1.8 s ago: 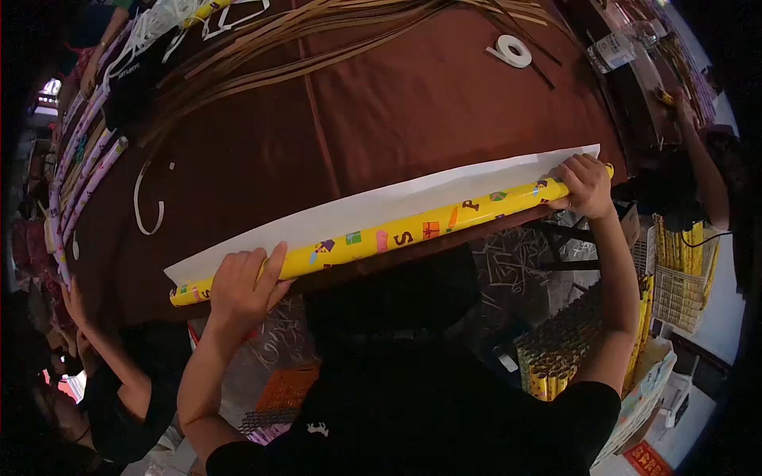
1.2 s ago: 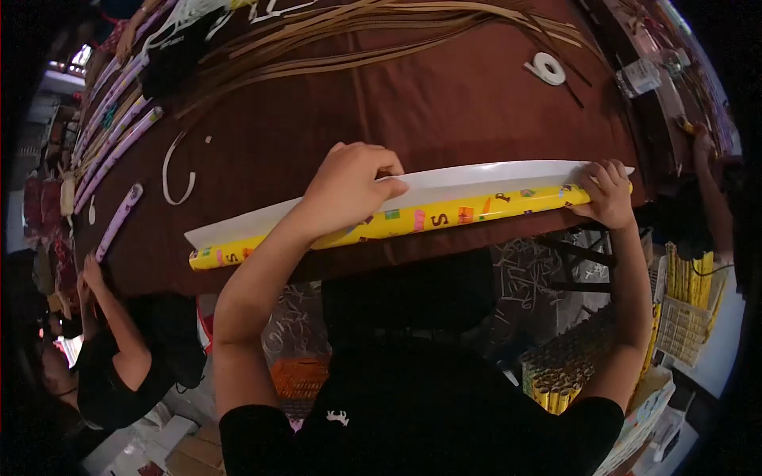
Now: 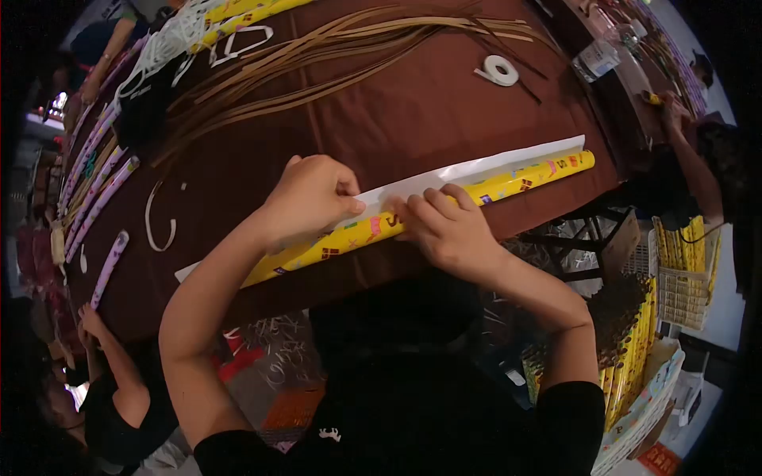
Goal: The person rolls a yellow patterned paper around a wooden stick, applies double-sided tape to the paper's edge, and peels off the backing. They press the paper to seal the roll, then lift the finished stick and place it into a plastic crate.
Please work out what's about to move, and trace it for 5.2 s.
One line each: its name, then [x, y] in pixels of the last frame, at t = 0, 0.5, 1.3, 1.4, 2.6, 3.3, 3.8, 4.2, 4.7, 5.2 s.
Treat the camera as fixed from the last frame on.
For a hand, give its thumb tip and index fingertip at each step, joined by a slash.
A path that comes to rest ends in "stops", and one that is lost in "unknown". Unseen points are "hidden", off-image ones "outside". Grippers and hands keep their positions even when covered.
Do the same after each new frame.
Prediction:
yellow patterned paper roll: [376, 224] [393, 214] [322, 239] [317, 239] [293, 248] stops
white double-sided tape roll: [500, 70] [500, 70] [500, 70] [500, 70] [194, 252] [198, 262] hidden hidden hidden hidden
left hand: [355, 208]/[347, 201] [327, 190]/[323, 168] [247, 281]/[236, 257] [246, 281]/[233, 258] [203, 275]/[173, 259] [193, 285]/[180, 281] [181, 278]/[173, 275] [178, 282]/[174, 278] [178, 278]/[167, 266] [180, 272]/[169, 259]
right hand: [413, 232]/[399, 201] [405, 226]/[401, 203] [524, 83]/[510, 62] [529, 78]/[518, 58] [199, 268]/[186, 240] [202, 293]/[188, 265] [214, 270]/[202, 261] [226, 262]/[203, 260] [231, 262]/[209, 258] [231, 260]/[218, 247]

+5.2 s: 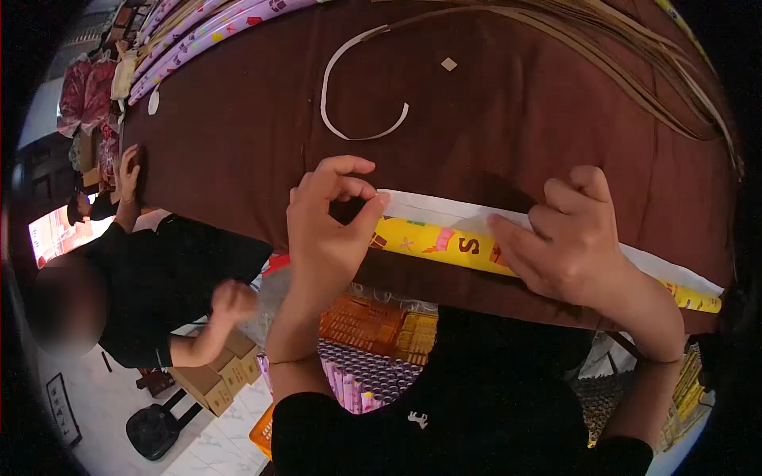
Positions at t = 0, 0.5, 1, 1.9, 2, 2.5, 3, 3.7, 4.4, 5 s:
yellow patterned paper roll: [571, 264] [571, 264] [571, 264] [571, 264] [571, 264] [571, 264] [571, 264] [571, 264] [571, 264] [613, 279]
white double-sided tape roll: hidden hidden hidden hidden hidden hidden [601, 246] [674, 264] stops
left hand: [374, 196]/[364, 167] [371, 187]/[361, 173] [382, 192]/[369, 184] [417, 244]/[422, 206] [408, 240]/[410, 205] [499, 283]/[494, 227] [497, 264]/[494, 223] [481, 263]/[482, 218] [521, 275]/[505, 224] [641, 305]/[630, 269]
right hand: [516, 248]/[510, 222] [510, 226]/[498, 207] [512, 229]/[507, 218] [510, 238]/[522, 232] [510, 238]/[523, 233] [509, 239]/[522, 230] [574, 265]/[597, 242] [649, 262]/[673, 255] [648, 255]/[670, 241] [649, 256]/[673, 235]

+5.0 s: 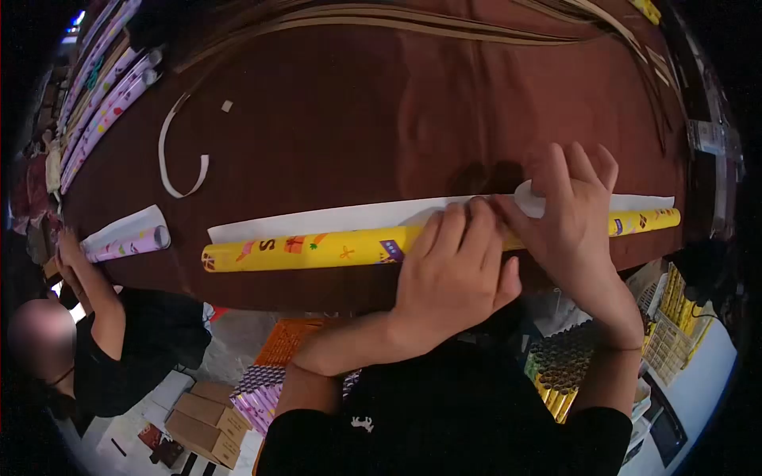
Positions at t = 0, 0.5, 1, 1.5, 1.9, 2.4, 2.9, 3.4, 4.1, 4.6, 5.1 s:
yellow patterned paper roll: [470, 238] [507, 230] [512, 228] [537, 225] [507, 228] [498, 231] [488, 232] [452, 230] [436, 226] [422, 235] [412, 233]
white double-sided tape roll: [533, 199] [646, 208] [641, 203] [638, 201] [637, 203] [671, 218] [676, 207] [674, 204] [673, 203] [695, 219] [690, 207]
left hand: [512, 259]/[485, 220] [504, 258]/[480, 206] [493, 258]/[475, 206] [550, 254]/[535, 210] [630, 244]/[610, 214] [619, 245]/[609, 208] [619, 242]/[607, 203] [610, 243]/[601, 201] [662, 235]/[653, 211] [654, 237]/[654, 209] [651, 235]/[651, 210]
right hand: [509, 197]/[527, 159] [630, 204]/[649, 175] [617, 202]/[639, 175] [617, 198]/[639, 171] [616, 196]/[640, 177] [657, 220]/[678, 184] [661, 204]/[677, 194] [657, 201]/[675, 188] [658, 196]/[676, 174] [684, 222]/[694, 200] [674, 202]/[689, 198]

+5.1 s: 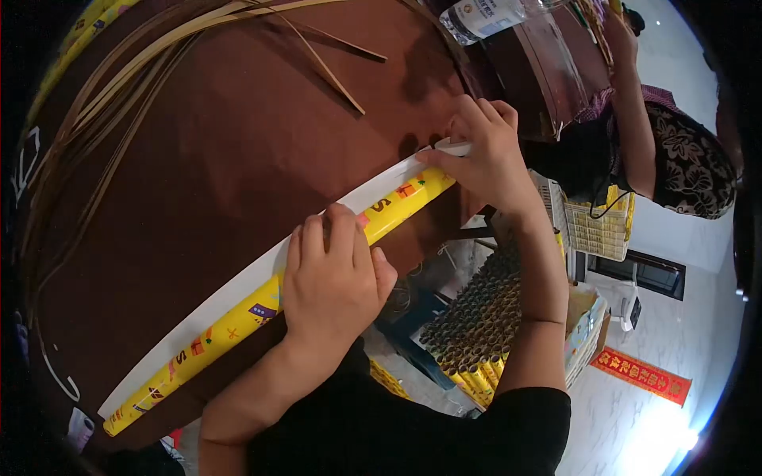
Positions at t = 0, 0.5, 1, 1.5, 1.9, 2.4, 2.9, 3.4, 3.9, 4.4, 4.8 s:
yellow patterned paper roll: [208, 333] [224, 277] [224, 277] [224, 277] [224, 277] [224, 277] [224, 277] [224, 277] [224, 277] [222, 243] [250, 223]
white double-sided tape roll: [456, 146] [438, 149] [447, 155] [474, 145] [473, 133] [470, 126] [468, 119] stops
left hand: [368, 253]/[348, 221] [389, 232]/[365, 212] [419, 167]/[389, 156] [408, 164]/[399, 152] [428, 161]/[423, 156] [430, 153]/[423, 148] [428, 146]/[420, 144] [431, 154]/[426, 151] [486, 102]/[453, 97] [338, 402]/[315, 380] [154, 415]/[125, 407]
right hand: [429, 153]/[456, 129] [423, 155]/[442, 122] [441, 170]/[446, 133] [463, 158]/[481, 142] [457, 152]/[475, 138] [452, 159]/[451, 143] [446, 163]/[455, 156] [456, 129]/[450, 111] [436, 210]/[438, 173] [315, 284]/[300, 255] [331, 257]/[318, 230]

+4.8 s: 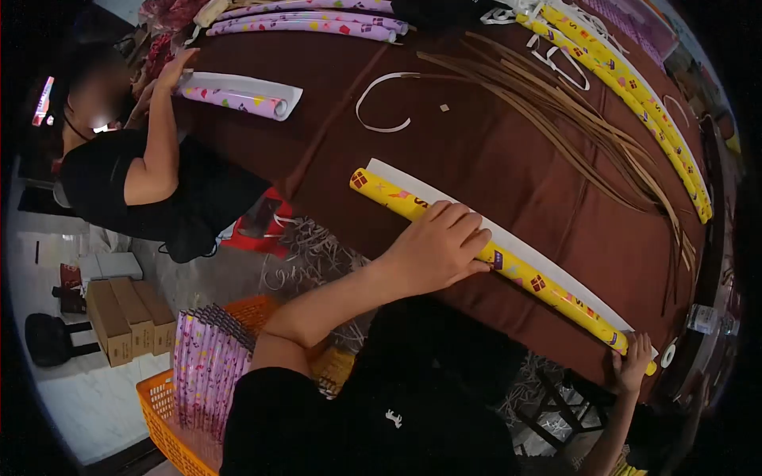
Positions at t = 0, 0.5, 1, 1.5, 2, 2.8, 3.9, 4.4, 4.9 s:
yellow patterned paper roll: [538, 281] [542, 308] [506, 290] [515, 287] [529, 300] [529, 292] [521, 285] [531, 290] [539, 274]
white tape backing strip: hidden hidden hidden hidden hidden hidden [439, 153] [582, 166] hidden
left hand: [482, 274]/[482, 235] [475, 265]/[482, 236] [478, 271]/[482, 238] [368, 168]/[352, 129] [364, 173]/[344, 133] [359, 169]/[328, 135] [455, 227]/[459, 209] [527, 303]/[546, 275] [523, 294]/[543, 277]
right hand: [615, 349]/[631, 335] [539, 230]/[542, 206] [377, 178]/[375, 163] [378, 177]/[379, 170] [381, 180]/[381, 172] [375, 174]/[387, 171] [442, 103]/[443, 110] [627, 105]/[615, 95] unknown

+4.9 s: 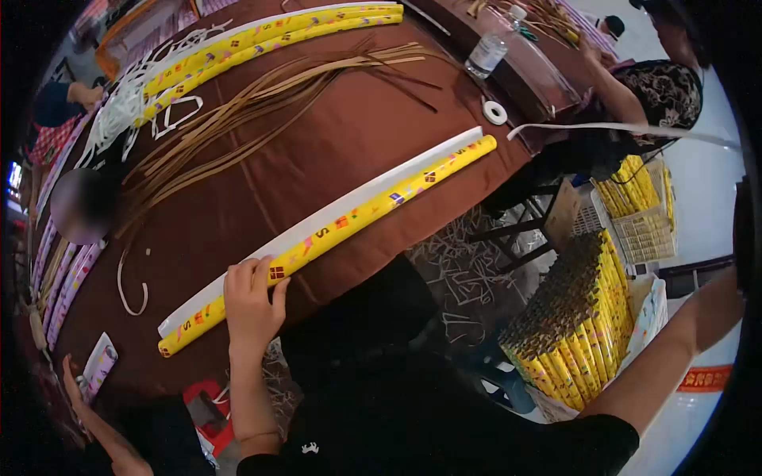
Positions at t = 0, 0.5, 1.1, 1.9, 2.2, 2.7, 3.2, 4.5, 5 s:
yellow patterned paper roll: [316, 234] [314, 233] [319, 248] [367, 197] [357, 207] [329, 262] stops
white tape backing strip: [625, 129] [563, 280] hidden hidden hidden hidden hidden hidden hidden
long thin brown strip: hidden hidden hidden [256, 103] [241, 122] [240, 137] [219, 136] [176, 202] [187, 198]
left hand: [280, 282]/[269, 260] [281, 282]/[268, 262] [282, 285]/[270, 260] [316, 228]/[316, 197] [323, 207]/[324, 180] [360, 198]/[364, 178] [150, 267]/[145, 259] [155, 338]/[148, 328] [155, 333]/[153, 324]
right hand: [653, 95]/[642, 87] [605, 154]/[602, 139] [401, 73]/[410, 81] [169, 218]/[162, 225] [191, 222]/[187, 230] [205, 224]/[203, 234] [185, 248]/[188, 265] [186, 281]/[179, 279] [199, 292]/[200, 293]

